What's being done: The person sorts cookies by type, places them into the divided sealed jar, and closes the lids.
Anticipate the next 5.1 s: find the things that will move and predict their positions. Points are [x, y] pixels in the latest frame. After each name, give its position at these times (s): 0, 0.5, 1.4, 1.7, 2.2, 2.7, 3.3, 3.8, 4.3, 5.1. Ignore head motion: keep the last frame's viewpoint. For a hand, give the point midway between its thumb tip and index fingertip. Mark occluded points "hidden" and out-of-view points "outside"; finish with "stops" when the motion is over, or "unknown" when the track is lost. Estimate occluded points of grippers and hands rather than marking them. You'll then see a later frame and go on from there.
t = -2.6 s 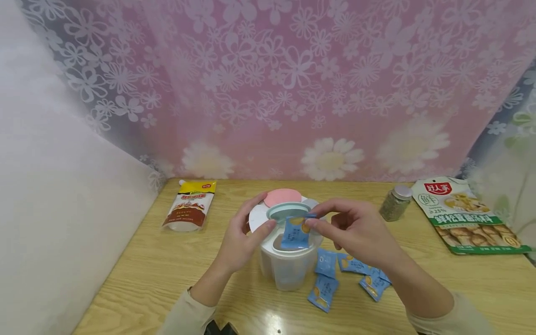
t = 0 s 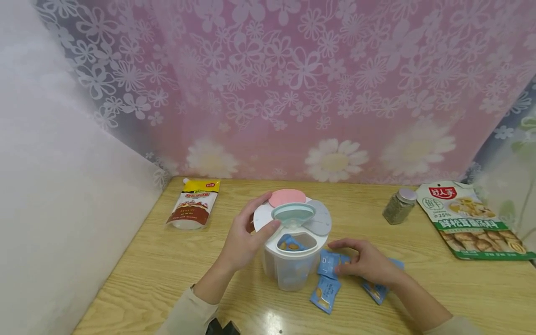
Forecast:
small blue cookie packet: [329, 264] [332, 262] [344, 242] [357, 234] [328, 223] [296, 240] hidden hidden hidden hidden
right hand: [337, 257] [334, 259] [348, 232] [360, 225] [337, 214] [305, 230] [329, 232] [348, 242] [344, 268] [330, 287]

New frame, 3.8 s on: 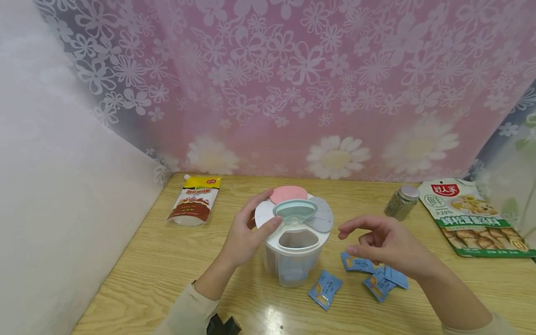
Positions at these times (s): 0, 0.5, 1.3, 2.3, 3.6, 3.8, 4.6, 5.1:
small blue cookie packet: [325, 289] [325, 289] [325, 291] [336, 284] [341, 239] [330, 231] [301, 237] hidden
right hand: [350, 239] [345, 266] [331, 284] [337, 279] [352, 233] [343, 226] [316, 233] [331, 232]

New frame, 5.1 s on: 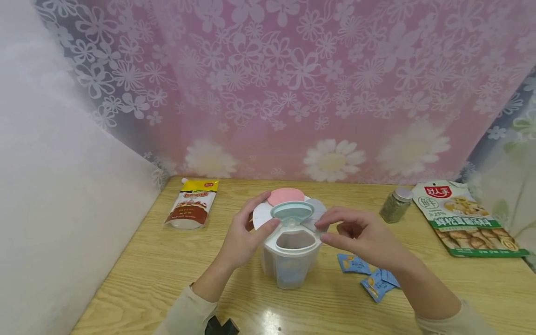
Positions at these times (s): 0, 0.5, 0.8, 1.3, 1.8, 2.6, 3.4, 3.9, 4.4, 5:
small blue cookie packet: [353, 264] [353, 264] [353, 264] [353, 264] [354, 264] [356, 255] [357, 244] [338, 224] [296, 227] [290, 244]
right hand: [327, 233] [354, 239] [358, 247] [357, 251] [353, 259] [358, 249] [365, 234] [349, 215] [308, 222] [315, 228]

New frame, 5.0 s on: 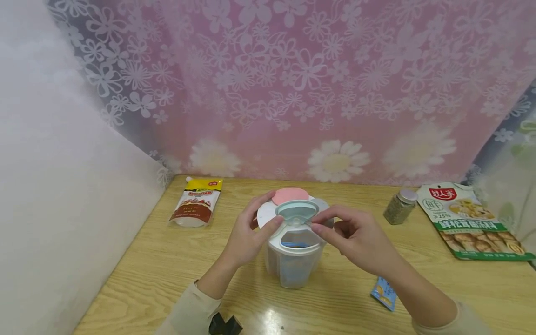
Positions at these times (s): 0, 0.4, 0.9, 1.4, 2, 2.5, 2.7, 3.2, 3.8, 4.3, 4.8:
small blue cookie packet: [384, 293] [384, 293] [384, 293] [384, 293] [384, 293] [384, 290] [380, 286] [381, 284] [374, 265] [363, 245] [353, 229]
right hand: [320, 228] [342, 227] [368, 233] [383, 255] [386, 274] [380, 279] [378, 278] [381, 283] [378, 259] [371, 237] [361, 223]

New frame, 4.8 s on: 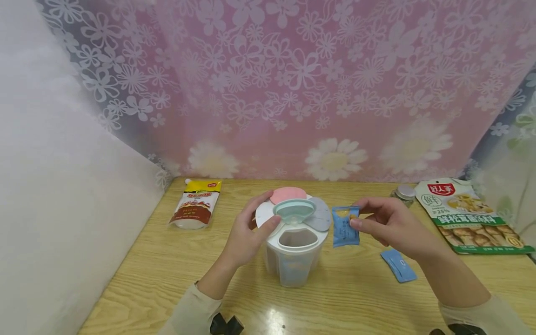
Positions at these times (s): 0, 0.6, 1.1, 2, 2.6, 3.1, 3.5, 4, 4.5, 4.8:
small blue cookie packet: [346, 226] [304, 226] hidden hidden hidden hidden hidden hidden hidden hidden
small blue cookie packet: [399, 265] [399, 265] [399, 265] [399, 265] [399, 265] [394, 264] [393, 262] [389, 260] [379, 254] [370, 245]
right hand: [358, 220] [319, 225] [322, 235] [373, 242] [394, 254] [398, 258] [397, 256] [397, 247] [388, 239] [381, 231]

